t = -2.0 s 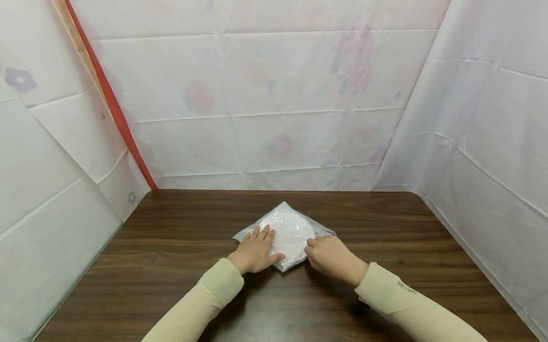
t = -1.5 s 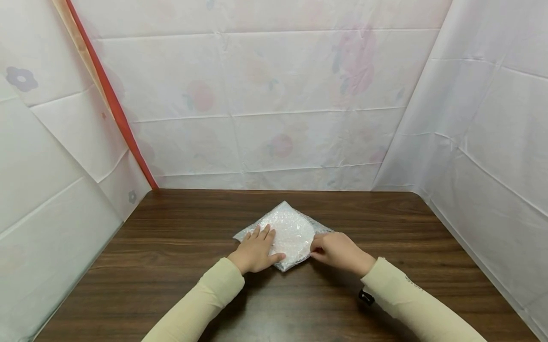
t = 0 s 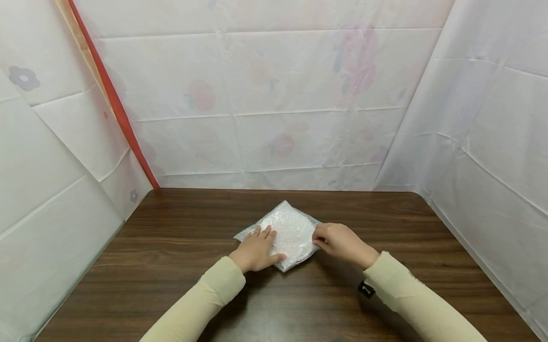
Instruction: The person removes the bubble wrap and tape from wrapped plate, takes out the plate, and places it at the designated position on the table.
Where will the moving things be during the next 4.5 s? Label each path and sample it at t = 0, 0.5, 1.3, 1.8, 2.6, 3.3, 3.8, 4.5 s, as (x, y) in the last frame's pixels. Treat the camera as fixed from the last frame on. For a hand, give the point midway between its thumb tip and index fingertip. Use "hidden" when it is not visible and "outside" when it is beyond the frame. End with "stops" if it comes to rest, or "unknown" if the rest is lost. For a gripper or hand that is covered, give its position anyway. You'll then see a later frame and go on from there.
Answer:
right hand: (307, 245) (307, 241) (306, 234) (302, 226) (302, 232) (303, 233) (308, 225) (310, 229)

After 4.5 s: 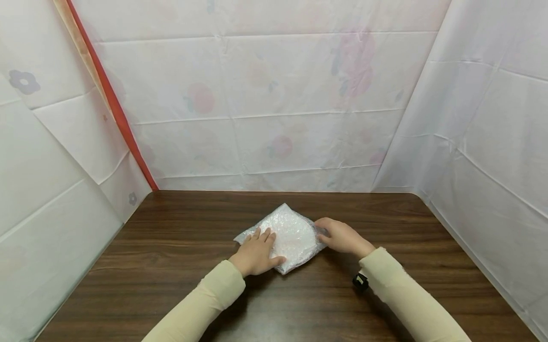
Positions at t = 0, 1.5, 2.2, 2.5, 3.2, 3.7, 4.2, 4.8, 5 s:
clear bubble wrap sheet: (285, 238) (285, 238) (284, 238) (283, 237) (276, 229) (273, 230) stops
left hand: (272, 248) (263, 235) (261, 223) (258, 219) (241, 213) (233, 215) (226, 206) (239, 208) (241, 217)
right hand: (309, 231) (306, 234) (300, 236) (296, 239) stops

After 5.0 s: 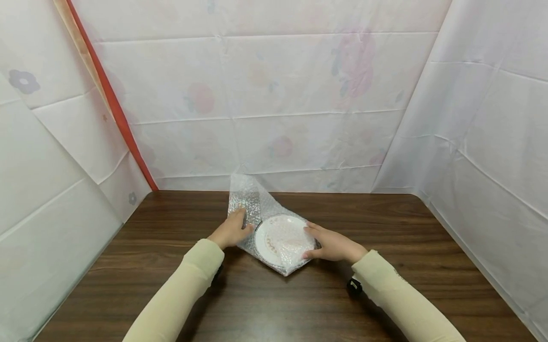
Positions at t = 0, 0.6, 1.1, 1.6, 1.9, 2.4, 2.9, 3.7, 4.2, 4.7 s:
left hand: (241, 217) (241, 225) (240, 223) (253, 223) (262, 232) (262, 239) (261, 242) unknown

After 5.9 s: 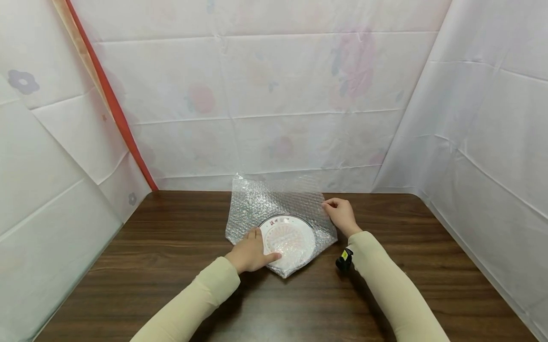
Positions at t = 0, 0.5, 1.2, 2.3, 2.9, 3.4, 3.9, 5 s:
right hand: (316, 206) (319, 211) (318, 196) (296, 216) (294, 221) stops

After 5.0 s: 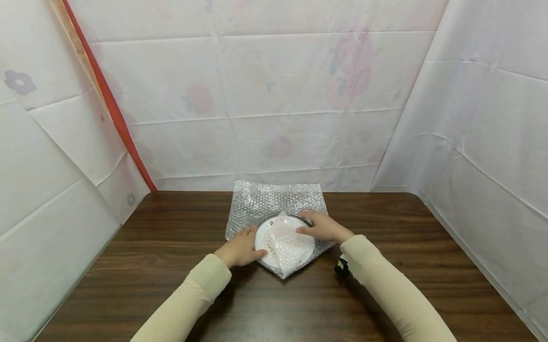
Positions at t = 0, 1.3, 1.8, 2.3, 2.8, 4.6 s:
clear bubble wrap sheet: (280, 226) (280, 226) (280, 226) (281, 226) (282, 227) (285, 238)
right hand: (290, 222) (290, 218) (300, 215) (318, 221) (324, 233) (320, 278)

